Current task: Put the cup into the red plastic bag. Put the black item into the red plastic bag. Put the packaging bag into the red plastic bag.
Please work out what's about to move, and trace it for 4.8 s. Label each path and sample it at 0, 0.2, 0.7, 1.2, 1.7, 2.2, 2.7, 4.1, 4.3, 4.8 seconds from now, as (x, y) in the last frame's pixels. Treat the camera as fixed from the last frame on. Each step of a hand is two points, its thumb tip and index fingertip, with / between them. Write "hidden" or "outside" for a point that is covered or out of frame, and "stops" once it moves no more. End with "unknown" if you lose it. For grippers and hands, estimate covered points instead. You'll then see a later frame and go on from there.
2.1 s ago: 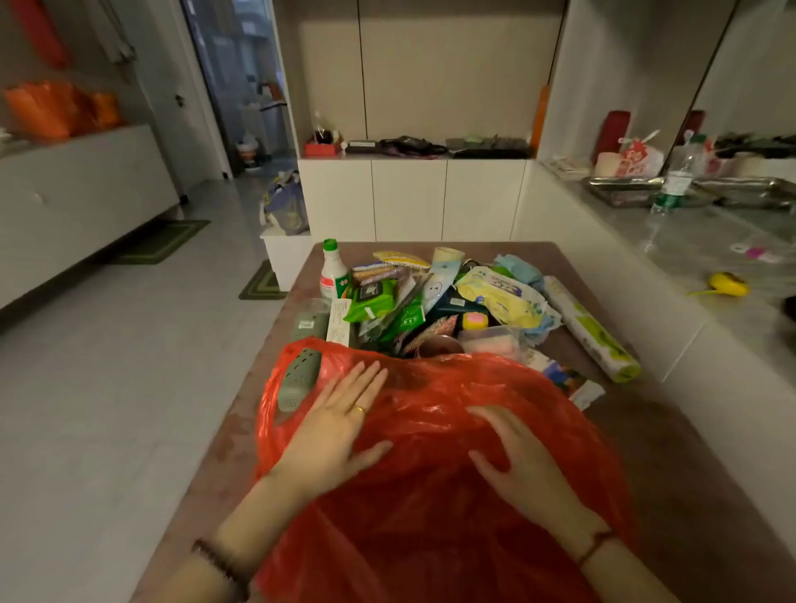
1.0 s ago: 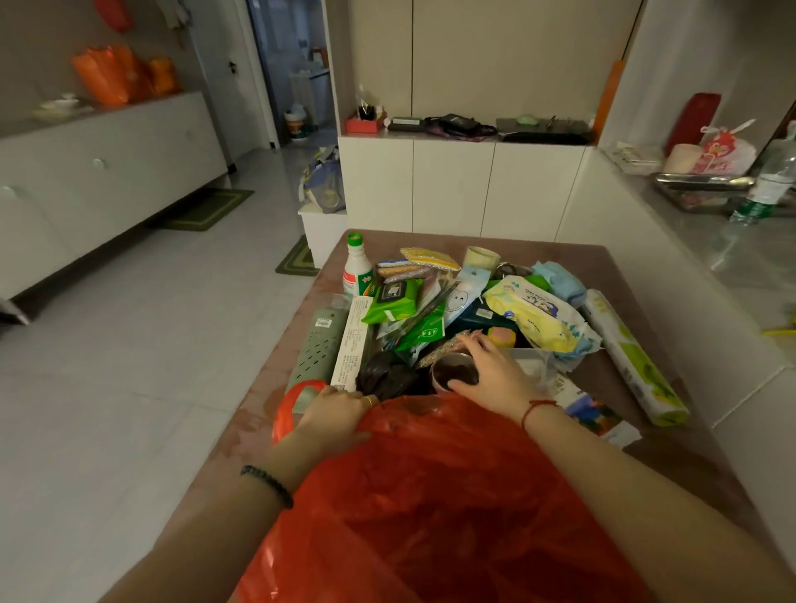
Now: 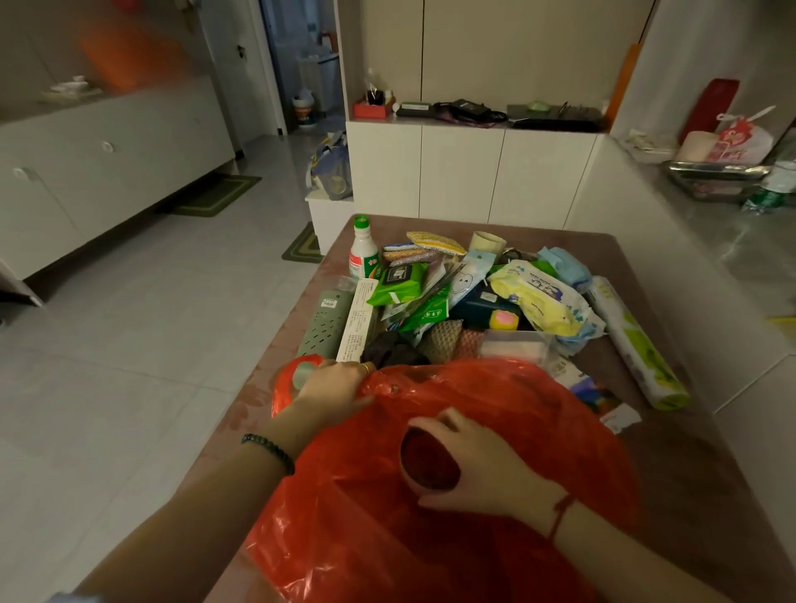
red plastic bag: (442, 485) (443, 486) (417, 459) (413, 451) (429, 470) (432, 450) (420, 407) (447, 415) stops
black bundle: (394, 352) (394, 352) (385, 346) (380, 338) (371, 431) stops
green and white pack of disposable gloves: (427, 312) (427, 312) (427, 312) (427, 312) (427, 312) (427, 312) (427, 312) (435, 272) (451, 255) (454, 287)
black sticker pack with pink dots: hidden hidden (426, 286) (426, 286) (426, 286) (426, 286) hidden hidden (378, 280) (396, 223)
left hand: (378, 385)/(374, 371) (378, 388)/(373, 372) (376, 388)/(374, 368) (367, 388)/(369, 364) (366, 381)/(364, 362) (357, 376)/(356, 364) (365, 367)/(366, 358) (398, 293)/(409, 289) (399, 282)/(403, 271) (400, 291)/(415, 290)
right hand: (418, 501)/(405, 416) (413, 512)/(405, 429) (385, 347)/(396, 311) (383, 352)/(387, 309) (389, 439)/(356, 401) (394, 358)/(378, 355) (442, 313)/(416, 285) (470, 262)/(476, 228) (488, 222)/(487, 207) (498, 267)/(499, 264)

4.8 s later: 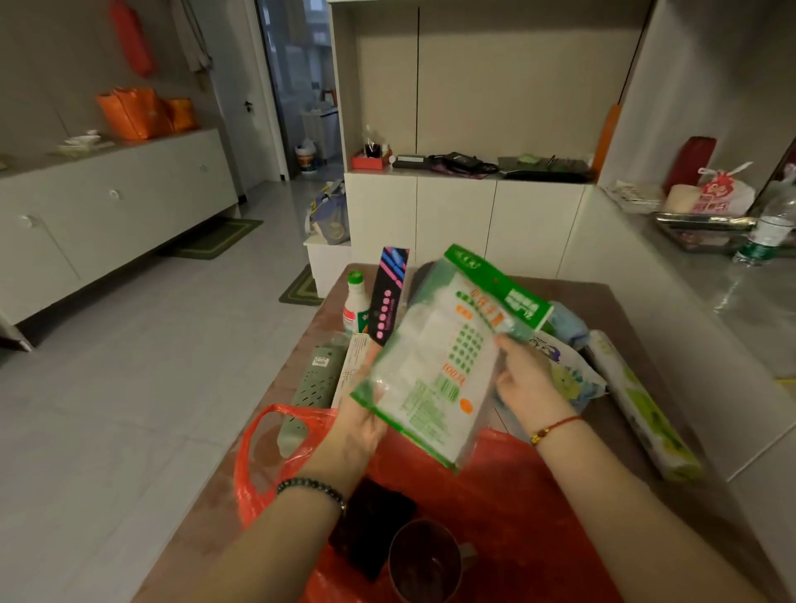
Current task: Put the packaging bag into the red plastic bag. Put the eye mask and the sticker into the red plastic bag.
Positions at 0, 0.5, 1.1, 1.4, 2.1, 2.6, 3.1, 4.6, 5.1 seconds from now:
red plastic bag: (435, 516) (435, 516) outside outside (424, 565) (427, 517) (388, 446) stops
green and white pack of disposable gloves: (448, 357) (455, 384) (357, 556) (380, 577) outside outside stops
eye mask in light blue packet: (506, 427) (506, 427) (506, 427) (506, 427) (506, 427) (482, 416) (469, 330) (422, 303) (331, 323)
black sticker pack with pink dots: (387, 296) (410, 331) (446, 388) (446, 388) (446, 388) (446, 388) (446, 388) (452, 237) (386, 311)
left hand: (391, 363)/(407, 363) (435, 371)/(438, 380) (320, 441)/(306, 424) (289, 443)/(294, 454) (349, 435)/(346, 444) (343, 434)/(326, 439) (414, 384)/(389, 302) (391, 289)/(417, 303) (341, 340)/(340, 333)
right hand: (492, 335)/(494, 333) (490, 326)/(493, 324) (404, 559)/(419, 518) (408, 541)/(409, 547) (426, 590)/(419, 559) (509, 445)/(540, 403) (518, 300)/(514, 299) (444, 265)/(455, 247) (450, 371)/(455, 366)

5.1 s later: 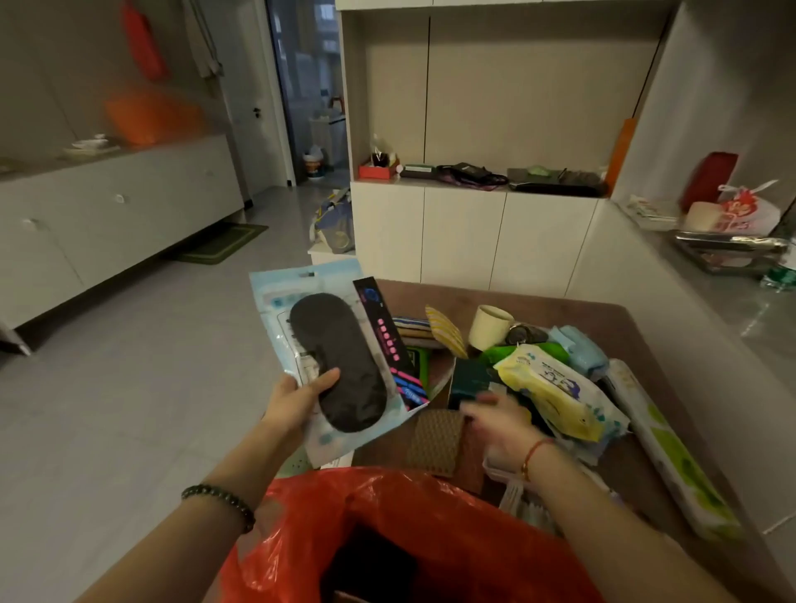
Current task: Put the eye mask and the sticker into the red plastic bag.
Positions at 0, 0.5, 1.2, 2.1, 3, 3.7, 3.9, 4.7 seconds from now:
red plastic bag: (404, 535) (404, 535) (404, 535) (404, 535) (404, 535) outside outside outside
eye mask in light blue packet: (330, 361) (333, 374) (363, 364) (344, 369) (445, 498) outside (461, 583) outside
black sticker pack with pink dots: (391, 343) (387, 363) (420, 333) (407, 362) outside (449, 571) (434, 564) outside
beige woven scouring pad: (435, 441) (443, 385) (379, 364) (351, 359) hidden hidden hidden hidden
pink woven scouring pad: (470, 463) (470, 463) hidden (494, 334) (457, 516) hidden hidden hidden
left hand: (340, 375)/(339, 366) (338, 391)/(329, 378) (383, 391)/(374, 378) (360, 373)/(346, 373) (441, 470)/(445, 450) (327, 493)/(315, 502) (335, 470)/(331, 479) (306, 527)/(297, 528)
right hand: (459, 407)/(465, 401) (449, 407)/(458, 401) (393, 377)/(400, 351) (496, 356)/(503, 331) (449, 478)/(464, 412) outside/(438, 578) outside/(449, 555) (530, 540)/(506, 535)

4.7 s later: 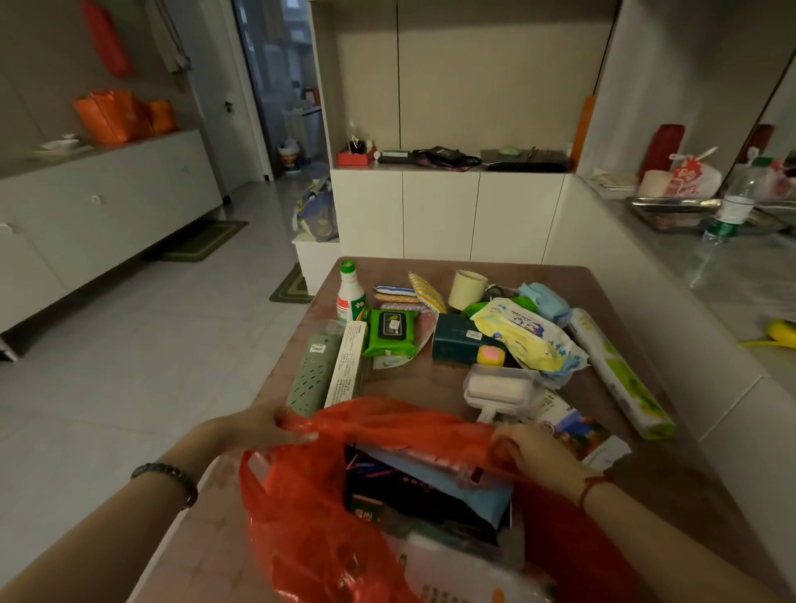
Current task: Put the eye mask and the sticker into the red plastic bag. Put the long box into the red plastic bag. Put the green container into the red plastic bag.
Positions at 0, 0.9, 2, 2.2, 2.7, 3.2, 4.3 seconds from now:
red plastic bag: (417, 504) (357, 451) (393, 490) (400, 515) (410, 480) (393, 450) (413, 453)
long white box: (347, 363) (347, 349) (437, 289) (352, 380) (414, 418) (506, 454) (506, 454)
gray-green perforated container: (315, 372) (315, 372) (315, 372) (315, 372) (315, 372) (315, 372) (324, 250)
left hand: (319, 434)/(311, 442) (345, 368)/(345, 381) (358, 406)/(351, 403) (319, 395)/(310, 396) (342, 348)/(341, 366) (331, 350)/(332, 383) (329, 296)/(315, 244)
right hand: (503, 440)/(484, 441) (346, 362)/(339, 384) (409, 383)/(430, 318) (407, 460)/(411, 389) (471, 447)/(458, 390) (432, 392)/(427, 397) (493, 394)/(485, 398)

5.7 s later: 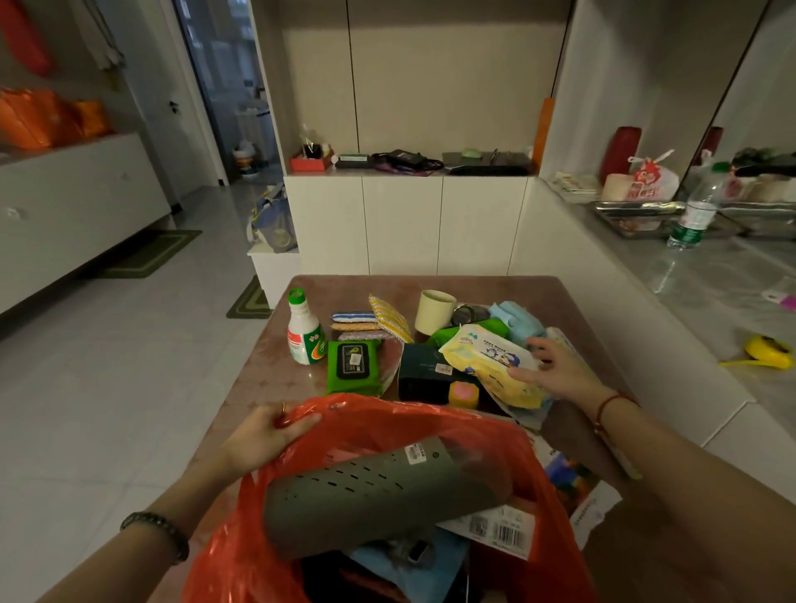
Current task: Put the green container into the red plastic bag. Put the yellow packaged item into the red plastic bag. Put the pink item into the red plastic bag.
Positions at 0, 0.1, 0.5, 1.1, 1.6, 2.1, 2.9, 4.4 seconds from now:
red plastic bag: (386, 504) (383, 488) (386, 472) (355, 524) (347, 503) (364, 513) (370, 523) (360, 573)
yellow wipes pack: (495, 364) (492, 362) (491, 343) (358, 446) (320, 482) stops
lint roller with clear cover: (480, 427) (480, 427) (480, 427) (480, 427) (480, 427) (480, 427) (517, 343) (343, 441)
left hand: (321, 416)/(318, 430) (326, 408)/(325, 421) (327, 400)/(326, 407) (301, 386)/(309, 404) (294, 353)/(304, 356) (285, 398)/(294, 406) (286, 383)/(296, 399) (268, 408)/(268, 412)
right hand: (505, 373)/(521, 343) (489, 377)/(513, 331) (480, 348)/(508, 320) (356, 459)/(335, 398) (318, 494)/(305, 448) (460, 355)/(463, 333) (525, 387)/(541, 321) (465, 489)/(484, 422)

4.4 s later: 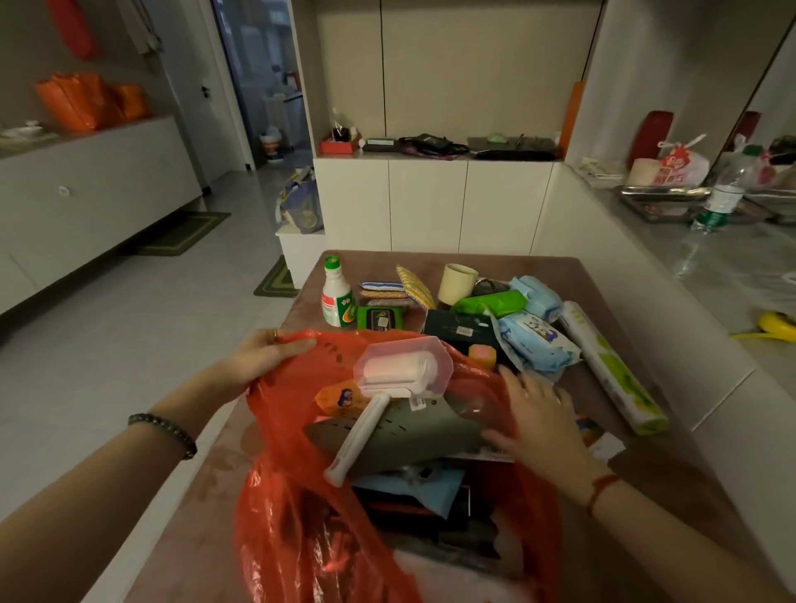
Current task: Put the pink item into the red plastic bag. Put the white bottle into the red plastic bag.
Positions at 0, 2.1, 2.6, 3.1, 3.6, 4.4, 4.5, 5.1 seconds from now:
red plastic bag: (392, 479) (395, 453) (423, 419) (414, 418) (387, 441) (409, 411) (413, 398) (412, 375)
white and blue printed pouch: (597, 439) (597, 439) (548, 398) (571, 376) (368, 415) (415, 475) stops
light blue wipes pack: (537, 342) (537, 342) (537, 342) (537, 342) (537, 342) (533, 335) (530, 335) (539, 306)
left hand: (317, 341)/(315, 348) (349, 362)/(337, 277) (362, 355)/(374, 347) (384, 331)/(377, 335) (367, 325)/(366, 318) (351, 320)/(339, 332) (358, 314)/(340, 330) (383, 304)/(381, 313)
right hand: (483, 421)/(502, 367) (592, 507)/(581, 506) (543, 403)/(557, 373) (554, 387)/(569, 358) (375, 439)/(342, 364) (527, 323)/(542, 294) (523, 352)/(544, 316) (543, 318)/(542, 308)

